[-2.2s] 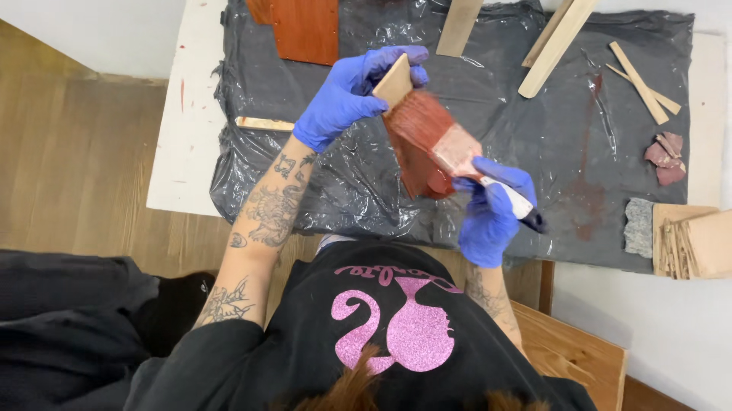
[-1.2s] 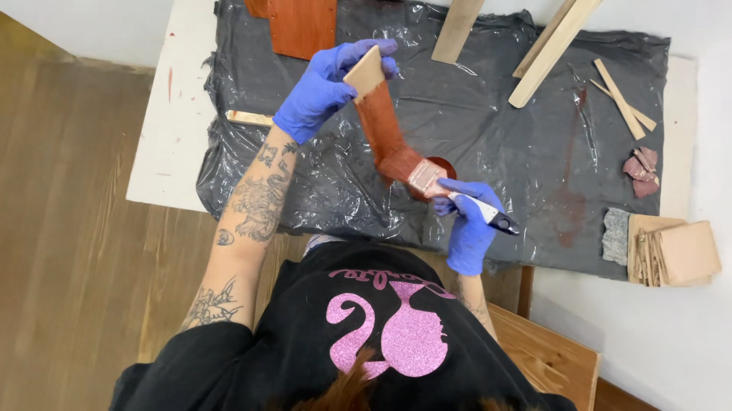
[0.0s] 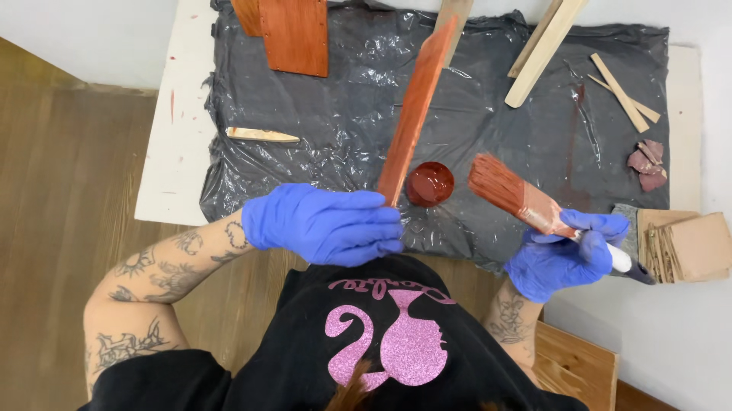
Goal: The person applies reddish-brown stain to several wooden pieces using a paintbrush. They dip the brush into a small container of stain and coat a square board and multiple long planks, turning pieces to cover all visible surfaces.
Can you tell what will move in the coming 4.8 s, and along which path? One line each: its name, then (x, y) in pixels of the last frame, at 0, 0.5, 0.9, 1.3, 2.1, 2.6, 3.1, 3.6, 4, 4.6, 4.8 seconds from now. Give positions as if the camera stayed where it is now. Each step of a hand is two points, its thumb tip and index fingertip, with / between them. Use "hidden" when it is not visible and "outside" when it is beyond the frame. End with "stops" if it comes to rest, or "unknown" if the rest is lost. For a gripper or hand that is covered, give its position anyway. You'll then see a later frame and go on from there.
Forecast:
paintbrush: (552, 220) (532, 160) (528, 165) (539, 171) (511, 230) (543, 208) (529, 209) (500, 232) (526, 230) (486, 211) (468, 208)
thin flat plank with slanted end: (415, 120) (434, 160) (432, 143) (406, 115) (419, 108) (415, 109) (420, 110) (428, 115) (403, 157) (381, 173) (381, 180)
left hand: (376, 245)/(399, 246) (379, 292)/(396, 282) (348, 270)/(381, 264) (362, 242)/(361, 229) (396, 229)/(392, 225) (407, 238)/(357, 232) (412, 236)/(352, 227) (413, 232)/(364, 223) (367, 219)/(379, 167) (374, 202)/(386, 135) (367, 207)/(389, 139)
right hand: (592, 236)/(577, 241) (560, 178)/(556, 169) (556, 192)/(552, 176) (561, 207)/(566, 195) (566, 254)/(558, 244) (580, 242)/(570, 229) (563, 242)/(564, 236) (543, 266)/(539, 260) (561, 272)/(564, 277) (515, 235)/(515, 220) (503, 228)/(495, 210)

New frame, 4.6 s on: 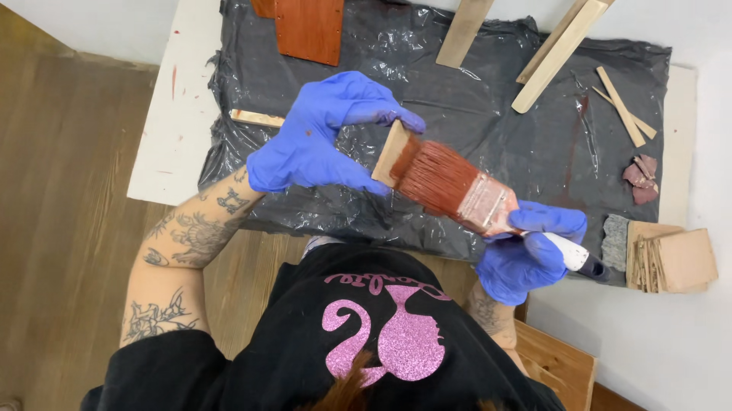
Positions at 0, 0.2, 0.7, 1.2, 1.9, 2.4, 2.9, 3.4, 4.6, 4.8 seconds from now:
paintbrush: (500, 212) (481, 208) (497, 199) (499, 196) (494, 185) (471, 188) (521, 191) (534, 202) (497, 169) (484, 154)
thin flat plank with slanted end: (407, 166) (407, 173) (417, 174) (414, 166) (419, 172) (410, 145) (409, 132) (417, 82) (411, 89) (402, 87)
left hand: (398, 195)/(416, 128) (392, 199)/(418, 132) (403, 169)/(423, 106) (408, 169)/(428, 108) (407, 167)/(429, 106) (415, 127)/(419, 80) (396, 133)/(415, 71) (414, 149)/(415, 143) (377, 114)/(373, 28) (377, 117)/(373, 31)
right hand: (527, 238)/(527, 223) (515, 230)/(508, 212) (525, 224)/(524, 211) (524, 217)/(521, 204) (522, 211)/(522, 199) (493, 215)/(491, 198) (541, 215)/(546, 207) (558, 232)/(562, 226) (524, 196)/(525, 186) (504, 167)/(502, 163)

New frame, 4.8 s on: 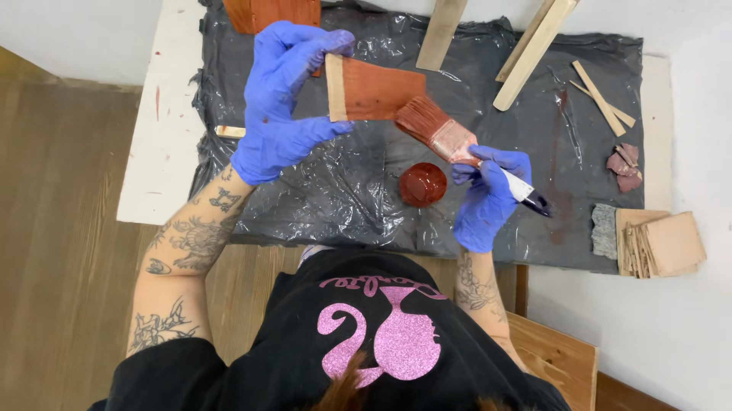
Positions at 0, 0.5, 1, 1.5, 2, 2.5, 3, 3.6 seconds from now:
paintbrush: (465, 151) (451, 153) (442, 151) (523, 160) (554, 184) (550, 201) (527, 201) (518, 213)
thin flat plank with slanted end: (375, 91) (383, 101) (363, 87) (322, 92) (350, 51) (342, 38) outside outside
left hand: (354, 122)/(343, 40) (362, 133)/(362, 52) (337, 111)/(338, 25) (228, 27)/(239, 3) (255, 88)/(278, 80) outside outside outside
right hand: (486, 163)/(484, 158) (474, 167)/(466, 158) (467, 163)/(464, 159) (554, 182)/(552, 168) (574, 199)/(582, 182) (563, 212)/(569, 197) (537, 207)/(539, 196) (526, 221)/(529, 210)

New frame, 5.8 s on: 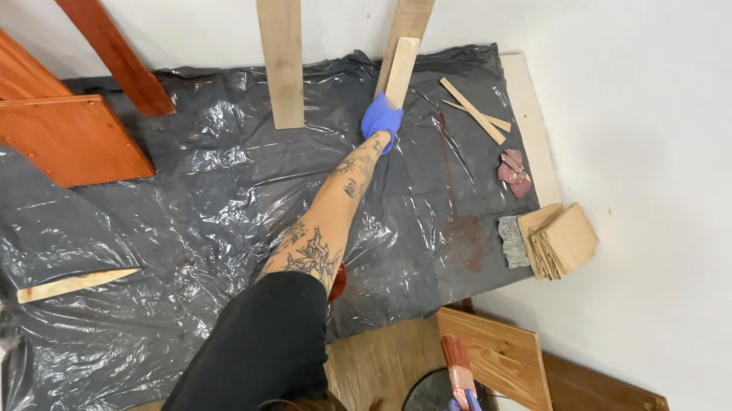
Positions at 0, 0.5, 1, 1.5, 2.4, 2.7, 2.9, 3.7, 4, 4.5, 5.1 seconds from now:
paintbrush: (463, 388) (484, 367) (383, 299) (330, 251) (337, 266) (338, 269) (330, 281) (321, 289) (349, 270) (390, 287) (394, 350)
thick wooden batten: (398, 86) (364, 134) (191, 283) (197, 306) (220, 288) (220, 289) (226, 294) (253, 279) (245, 294) (247, 282) (225, 303)
left hand: (405, 110)/(389, 102) (382, 172)/(367, 144) (194, 303)/(194, 278) (200, 352)/(201, 320) (226, 341)/(222, 306) (220, 344)/(217, 311) (224, 342)/(224, 313) (236, 367)/(229, 304) outside/(211, 333) (193, 410)/(202, 335) outside/(185, 356)
right hand: (472, 392)/(454, 402) (497, 384)/(496, 356) (386, 298)/(388, 290) (324, 251)/(323, 245) (340, 265)/(340, 258) (343, 274)/(343, 263) (328, 291)/(319, 280) (339, 286)/(334, 271) (371, 282)/(370, 260) (412, 309)/(412, 283) (427, 392)/(425, 353)

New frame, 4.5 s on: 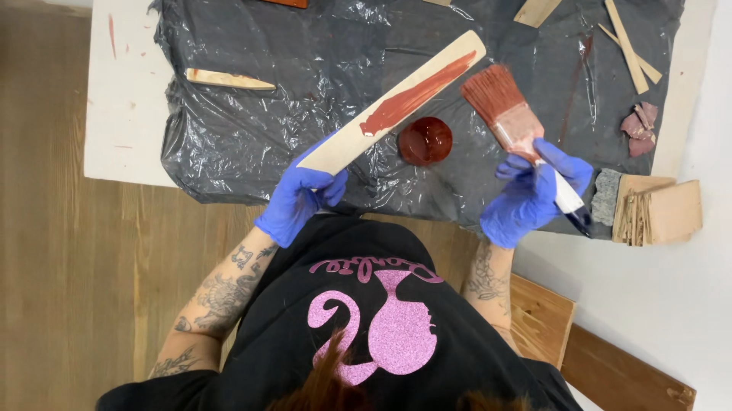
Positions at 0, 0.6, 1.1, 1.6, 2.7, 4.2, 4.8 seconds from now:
paintbrush: (526, 143) (538, 168) (532, 156) (434, 145) (483, 152) (524, 129) (497, 121)
thick wooden batten: (389, 108) (388, 98) (386, 102) (376, 102) (397, 101) (390, 94) (385, 86)
left hand: (331, 182)/(345, 134) (330, 195)/(355, 121) (329, 195)/(346, 132) (335, 189)/(342, 124) (313, 164)/(353, 146) (299, 176)/(329, 154) (302, 171)/(332, 148)
right hand: (544, 164)/(547, 148) (563, 203)/(563, 181) (564, 183)/(544, 144) (445, 158)/(436, 141) (507, 191)/(507, 164) (544, 168)/(553, 155) (518, 165)/(519, 130)

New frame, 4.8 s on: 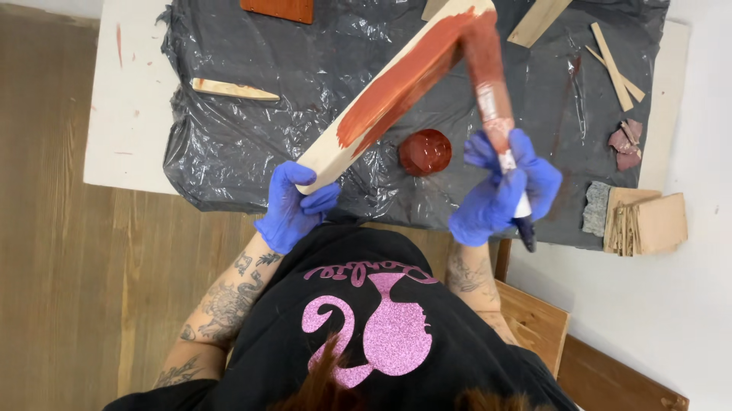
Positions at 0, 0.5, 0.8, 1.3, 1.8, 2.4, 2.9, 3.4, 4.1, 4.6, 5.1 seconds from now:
paintbrush: (500, 129) (412, 201) (477, 159) (544, 127) (467, 143) (477, 125) (398, 198) (476, 189) (500, 177) (488, 185) (542, 152)
thick wooden batten: (392, 95) (379, 81) (393, 88) (409, 94) (407, 92) (401, 92) (387, 91) (365, 75) (440, 88) (456, 79) (451, 72)
left hand: (310, 175)/(339, 153) (311, 158)/(343, 135) (313, 173)/(340, 140) (342, 194)/(353, 124) (357, 188)/(355, 134) (356, 190)/(352, 132) (353, 186)/(344, 126) (325, 179)/(327, 126) (334, 150)/(362, 138) (365, 136)/(387, 121) (386, 145)/(398, 117)
right hand: (521, 170)/(520, 138) (443, 218)/(423, 194) (515, 176)/(511, 168) (572, 169)/(566, 163) (487, 170)/(482, 145) (501, 141)/(493, 138) (413, 215)/(411, 200) (495, 201)/(496, 207) (527, 220)/(519, 180) (507, 174)/(511, 173) (575, 159)/(577, 156)

